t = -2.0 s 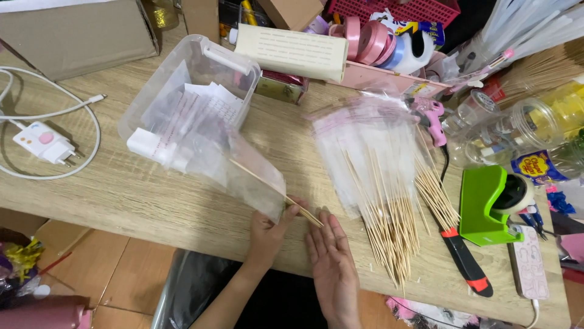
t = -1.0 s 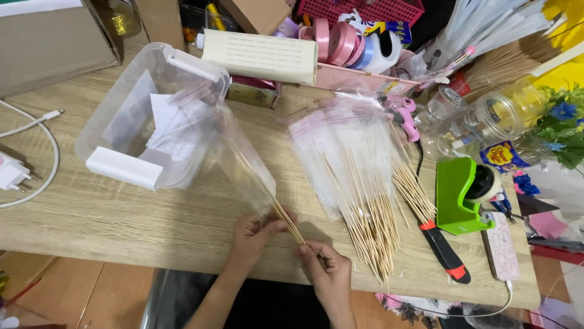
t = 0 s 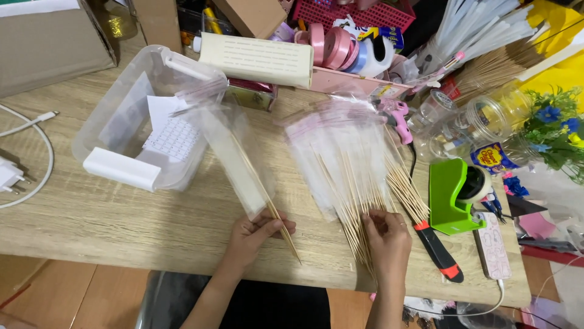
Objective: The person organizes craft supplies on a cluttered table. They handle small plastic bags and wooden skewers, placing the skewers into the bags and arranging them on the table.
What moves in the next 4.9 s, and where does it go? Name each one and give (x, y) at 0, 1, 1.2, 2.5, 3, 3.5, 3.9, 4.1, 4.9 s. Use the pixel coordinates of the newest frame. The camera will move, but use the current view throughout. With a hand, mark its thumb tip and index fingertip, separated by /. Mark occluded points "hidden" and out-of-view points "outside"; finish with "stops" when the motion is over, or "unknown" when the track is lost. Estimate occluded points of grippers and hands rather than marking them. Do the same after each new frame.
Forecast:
bunch of skewers with clear plastic bags: (237, 166) (249, 164) (250, 165) (245, 175) (249, 164) (254, 164) (260, 166) (259, 166) (252, 170)
wooden skewer with clear plastic bag: hidden (361, 174) (339, 174) hidden hidden hidden hidden hidden hidden
wooden skewer with clear plastic bag: hidden hidden hidden hidden hidden (354, 167) (277, 170) (267, 171) hidden
right hand: (366, 218)/(370, 214) (370, 223)/(370, 221) (340, 235)/(339, 230) (346, 222)/(344, 213) (369, 219)/(370, 215) (360, 224)/(362, 219) (297, 226)/(298, 225) (291, 225)/(291, 220) (293, 232)/(290, 216)

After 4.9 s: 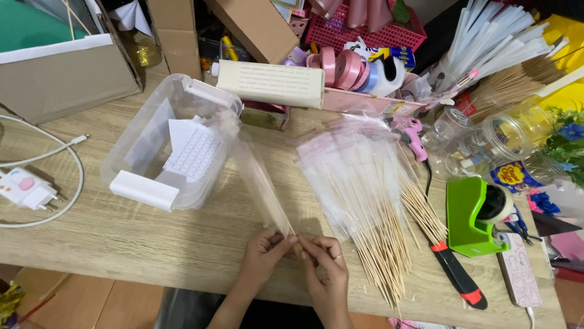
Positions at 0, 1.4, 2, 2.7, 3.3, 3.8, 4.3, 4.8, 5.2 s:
bunch of skewers with clear plastic bags: (265, 190) (268, 188) (274, 187) (274, 190) (271, 187) (274, 187) (272, 187) (278, 185) (283, 184)
wooden skewer with clear plastic bag: hidden (348, 186) (281, 191) hidden hidden hidden hidden hidden hidden
wooden skewer with clear plastic bag: hidden hidden hidden hidden (345, 206) (296, 187) (283, 191) (289, 192) hidden
right hand: (304, 253)/(301, 237) (346, 251)/(347, 248) (304, 245)/(300, 237) (364, 251)/(359, 242) (385, 268)/(384, 262) (313, 259)/(315, 251) (304, 257)/(304, 252) (299, 257)/(301, 253) (295, 260)/(293, 248)

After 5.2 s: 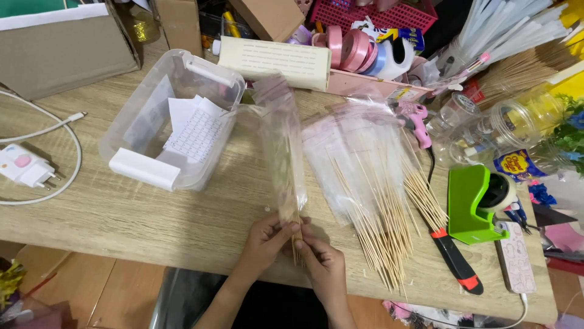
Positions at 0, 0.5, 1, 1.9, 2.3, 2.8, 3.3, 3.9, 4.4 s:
bunch of skewers with clear plastic bags: (287, 168) (306, 169) (331, 156) (304, 117) (321, 135) (326, 151) (279, 155) (294, 166) (303, 171)
wooden skewer with clear plastic bag: hidden hidden hidden hidden hidden hidden hidden (387, 181) (319, 173)
left hand: (297, 225)/(304, 222) (314, 235)/(322, 220) (333, 228)/(341, 233) (317, 186)/(328, 188) (309, 186)/(321, 187) (304, 198)/(309, 200) (309, 213)/(318, 212) (318, 227)/(329, 228) (318, 229)/(325, 231)
right hand: (297, 244)/(295, 232) (304, 249)/(295, 261) (310, 248)/(304, 252) (315, 249)/(311, 239) (428, 254)/(424, 233) (401, 255)/(395, 234) (381, 245)/(380, 241) (377, 241)/(378, 239) (324, 231)/(323, 226)

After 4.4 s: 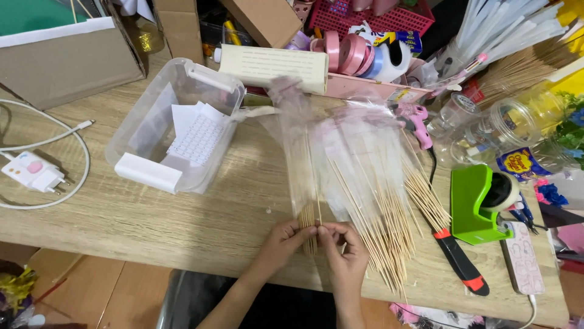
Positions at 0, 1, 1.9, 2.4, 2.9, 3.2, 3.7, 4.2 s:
bunch of skewers with clear plastic bags: (300, 172) (300, 172) (290, 171) (290, 170) (289, 171) (288, 172) (284, 170) (278, 169)
wooden skewer with clear plastic bag: hidden hidden hidden hidden (350, 186) (349, 184) (344, 176) (299, 174)
right hand: (321, 231)/(320, 226) (315, 230)/(314, 222) (368, 238)/(371, 233) (376, 237)/(374, 236) (375, 241)/(377, 234) (374, 240)/(374, 235) (356, 241)/(355, 236) (324, 241)/(326, 234)

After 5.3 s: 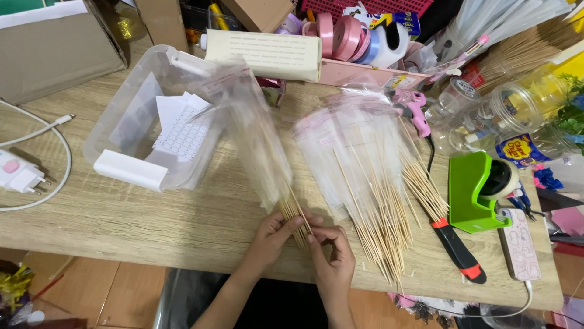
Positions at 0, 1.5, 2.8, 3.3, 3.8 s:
right hand: (310, 237)/(311, 233) (316, 235)/(315, 232) (309, 239)/(308, 237) (368, 238)/(371, 234) (374, 243)/(374, 240)

